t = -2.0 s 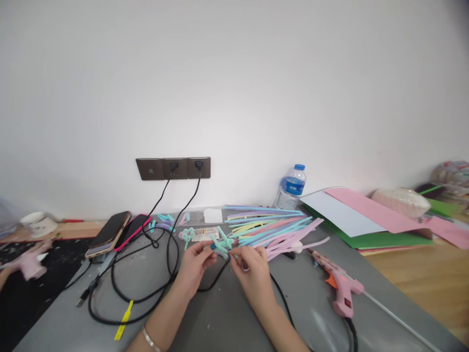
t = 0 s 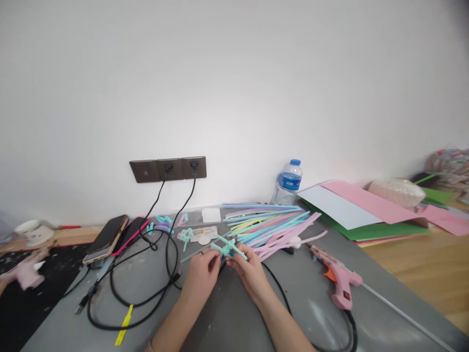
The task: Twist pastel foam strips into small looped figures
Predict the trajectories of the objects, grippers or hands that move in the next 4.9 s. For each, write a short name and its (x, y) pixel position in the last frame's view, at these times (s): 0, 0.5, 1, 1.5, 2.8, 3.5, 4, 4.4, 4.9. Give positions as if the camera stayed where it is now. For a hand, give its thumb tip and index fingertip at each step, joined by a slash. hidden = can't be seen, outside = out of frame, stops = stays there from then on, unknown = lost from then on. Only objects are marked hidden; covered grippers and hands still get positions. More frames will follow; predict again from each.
mint green twisted pipe-cleaner figure: (229, 246) (230, 247) (232, 252) (230, 254) (221, 253) (226, 275) (209, 277) (209, 318) (208, 316)
left hand: (219, 257)/(225, 261) (219, 256)/(225, 262) (225, 256)/(228, 267) (230, 260)/(233, 277) (221, 252)/(221, 251) (226, 273)/(231, 269) (230, 271)/(216, 261) (216, 251)/(209, 252) (212, 247)/(206, 246)
right hand: (230, 251)/(238, 258) (232, 252)/(236, 254) (231, 256)/(230, 256) (230, 261)/(227, 264) (227, 257)/(225, 259) (224, 274)/(223, 274) (223, 264)/(223, 266) (227, 260)/(226, 270) (228, 308)/(219, 310)

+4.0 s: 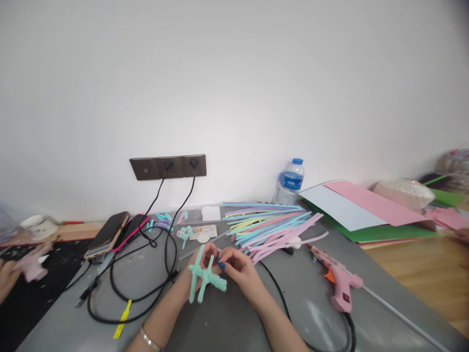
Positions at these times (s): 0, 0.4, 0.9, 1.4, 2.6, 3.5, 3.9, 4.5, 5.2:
mint green twisted pipe-cleaner figure: (206, 276) (205, 316) (204, 314) (215, 234) (214, 240) (215, 240) (213, 239) (220, 256) (224, 261)
left hand: (228, 270)/(214, 260) (215, 250)/(207, 250) (210, 246)/(204, 245) (206, 239)/(212, 241) (214, 247)/(214, 247) (212, 250)/(213, 237) (207, 247)/(214, 244) (214, 251)/(216, 246) (211, 255)/(216, 256)
right hand: (220, 263)/(221, 265) (225, 259)/(223, 269) (225, 306)/(215, 308) (227, 240)/(228, 243) (225, 243)/(227, 240) (229, 244)/(227, 249) (226, 247)/(222, 254) (224, 244)/(223, 246) (221, 247)/(223, 253)

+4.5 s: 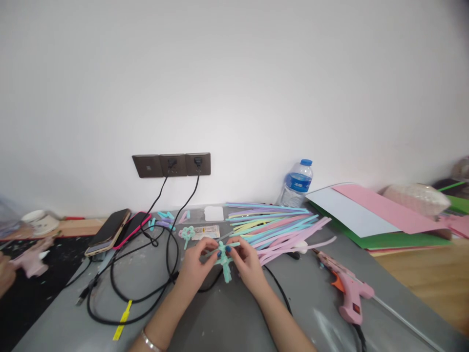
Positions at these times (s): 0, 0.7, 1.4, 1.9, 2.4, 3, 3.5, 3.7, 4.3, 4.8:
mint green twisted pipe-cleaner figure: (224, 259) (227, 265) (221, 254) (221, 248) (223, 243) (222, 246) (224, 246) stops
left hand: (217, 253)/(219, 248) (214, 257)/(219, 258) (208, 253)/(212, 253) (212, 249)/(212, 249) (220, 255)/(219, 243) (216, 248)/(217, 252) (219, 253)/(215, 253) (219, 255)/(216, 255) (221, 257)/(216, 258) (215, 256)/(218, 259)
right hand: (228, 247)/(226, 248) (224, 249)/(227, 256) (219, 251)/(218, 251) (225, 250)/(225, 250) (230, 251)/(226, 256) (228, 250)/(227, 249) (227, 251)/(226, 254) (225, 250)/(223, 243) (222, 251)/(219, 253) (223, 247)/(220, 249)

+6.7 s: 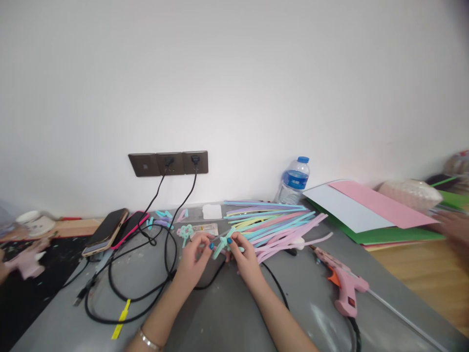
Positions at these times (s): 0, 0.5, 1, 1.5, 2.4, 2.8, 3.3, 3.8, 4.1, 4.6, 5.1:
mint green twisted pipe-cleaner figure: (223, 242) (218, 246) (216, 248) (217, 252) (212, 256) (215, 254) (211, 244) stops
mint green bent pipe-cleaner strip: (159, 222) (159, 222) (159, 222) (159, 222) (159, 222) (173, 229) (213, 246) (221, 241) (223, 242) (224, 242) (227, 256)
left hand: (212, 247)/(214, 251) (216, 249)/(216, 252) (210, 247)/(209, 248) (208, 248)/(212, 252) (199, 242)/(202, 241) (178, 226)/(178, 227) (201, 246)/(202, 247) (201, 240)/(199, 243) (205, 241)/(201, 244) (210, 251)/(211, 240) (204, 238)/(202, 252)
right hand: (228, 238)/(230, 245) (220, 249)/(222, 251) (214, 254)/(217, 252) (214, 256)/(220, 259) (212, 261)/(216, 263) (214, 253)/(215, 253) (219, 254)/(216, 239) (231, 242)/(229, 245) (231, 241)/(232, 247) (230, 243)/(234, 249) (226, 244)/(230, 247)

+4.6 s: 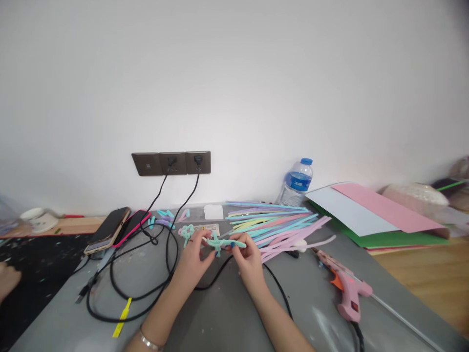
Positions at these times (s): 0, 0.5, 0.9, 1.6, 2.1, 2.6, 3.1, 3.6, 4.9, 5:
mint green bent pipe-cleaner strip: (226, 242) (229, 257) (228, 260) (230, 263) (216, 240) (201, 229) (216, 259) (244, 291) (229, 246) (231, 245)
left hand: (212, 251)/(212, 240) (206, 238)/(204, 252) (218, 270)/(234, 268) (225, 266)/(231, 270) (199, 237)/(200, 242) (168, 223)/(163, 229) (184, 225)/(185, 230) (218, 249)/(219, 251) (214, 252)/(212, 258) (214, 252)/(214, 254)
right hand: (232, 243)/(237, 250) (229, 245)/(232, 248) (228, 246)/(232, 249) (230, 253)/(233, 251) (239, 236)/(236, 232) (244, 237)/(242, 244) (244, 242)/(247, 231) (221, 250)/(223, 254) (234, 239)/(231, 239) (232, 240)/(229, 240)

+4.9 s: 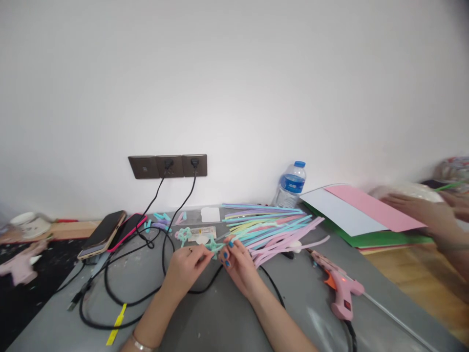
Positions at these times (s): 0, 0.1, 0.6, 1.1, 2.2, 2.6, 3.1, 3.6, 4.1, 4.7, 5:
mint green twisted pipe-cleaner figure: (213, 246) (213, 246) (214, 249) (213, 249) (216, 259) (213, 260) (210, 259) (213, 261) (206, 256) (207, 257) (207, 259)
mint green bent pipe-cleaner strip: (226, 248) (228, 247) (255, 241) (260, 241) (265, 242) (271, 244) (255, 250) (264, 257) (257, 261) (245, 246) (245, 246)
left hand: (210, 254)/(209, 260) (210, 254)/(210, 257) (214, 258)/(213, 247) (215, 258)/(214, 254) (218, 249)/(222, 248) (216, 248)/(219, 247) (213, 246)/(217, 248) (217, 251)/(219, 253) (209, 243)/(212, 245) (210, 244)/(213, 246) (211, 247)/(214, 250)
right hand: (230, 241)/(227, 242) (228, 242)/(226, 242) (237, 238)/(237, 237) (227, 243)/(229, 243) (225, 245)/(230, 246) (223, 247)/(231, 251) (224, 246)/(226, 246) (218, 249)/(222, 253) (221, 248)/(222, 250) (226, 246)/(224, 250) (225, 249)/(225, 250)

